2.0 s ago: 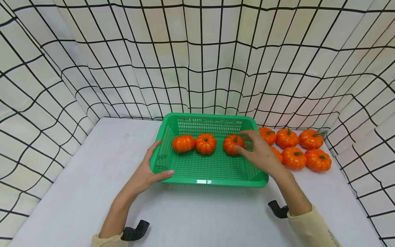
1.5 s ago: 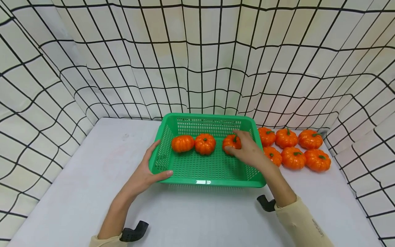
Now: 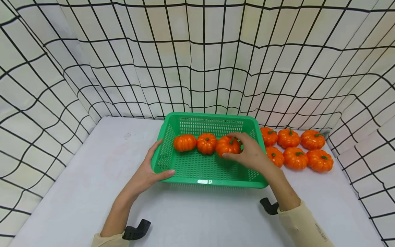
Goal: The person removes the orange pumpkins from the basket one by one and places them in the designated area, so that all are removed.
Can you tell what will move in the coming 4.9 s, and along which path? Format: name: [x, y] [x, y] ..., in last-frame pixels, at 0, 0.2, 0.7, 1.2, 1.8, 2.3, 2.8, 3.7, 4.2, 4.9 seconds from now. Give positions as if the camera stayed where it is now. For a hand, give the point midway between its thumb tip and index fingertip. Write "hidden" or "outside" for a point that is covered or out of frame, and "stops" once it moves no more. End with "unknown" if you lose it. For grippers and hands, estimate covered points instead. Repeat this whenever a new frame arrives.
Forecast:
small orange pumpkin: [228, 147] [234, 143] [259, 141] [270, 145] [280, 151] [288, 160] [282, 172] [277, 182] stops
right hand: [217, 145] [224, 141] [251, 139] [266, 145] [274, 153] [280, 160] [274, 170] [268, 179] [273, 162] [252, 146]

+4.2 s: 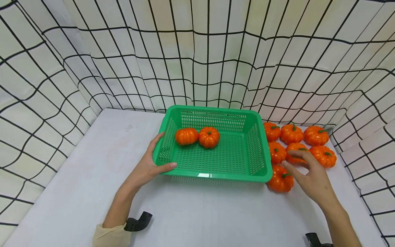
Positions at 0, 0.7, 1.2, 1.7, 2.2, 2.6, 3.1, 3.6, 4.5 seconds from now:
small orange pumpkin: [209, 137] [209, 137] [209, 137] [209, 137] [209, 137] [209, 137] [208, 137] [213, 148] [215, 146]
right hand: [276, 158] [255, 141] [238, 136] [227, 134] [214, 135] [204, 139] [200, 140] [204, 150] [206, 142]

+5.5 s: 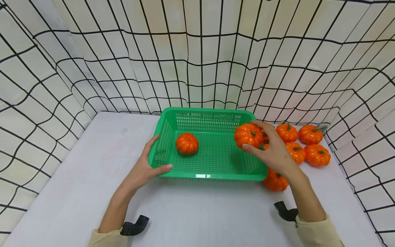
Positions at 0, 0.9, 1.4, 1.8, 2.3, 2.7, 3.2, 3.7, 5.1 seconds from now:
small orange pumpkin: [248, 137] [276, 138] [293, 147] [299, 155] [303, 170] [302, 176] stops
right hand: [239, 133] [272, 137] [287, 145] [294, 153] [296, 166] [293, 171] [300, 166] [285, 151] [220, 145]

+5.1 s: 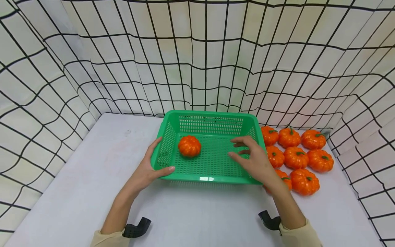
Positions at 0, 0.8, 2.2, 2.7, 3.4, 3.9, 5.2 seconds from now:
small orange pumpkin: [189, 146] [189, 146] [188, 147] [197, 151] [199, 154] [209, 150] [249, 141]
right hand: [222, 147] [198, 150] [176, 149] [185, 150] [189, 150] [196, 144] [242, 138]

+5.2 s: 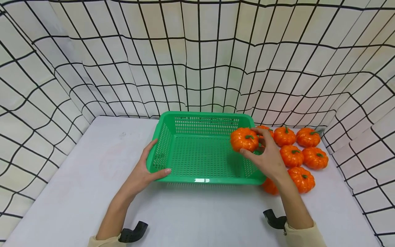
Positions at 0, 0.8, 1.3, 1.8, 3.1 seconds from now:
small orange pumpkin: [244, 141] [278, 141] [300, 152] [323, 165] [327, 180]
right hand: [238, 138] [273, 140] [296, 149] [318, 162] [324, 177]

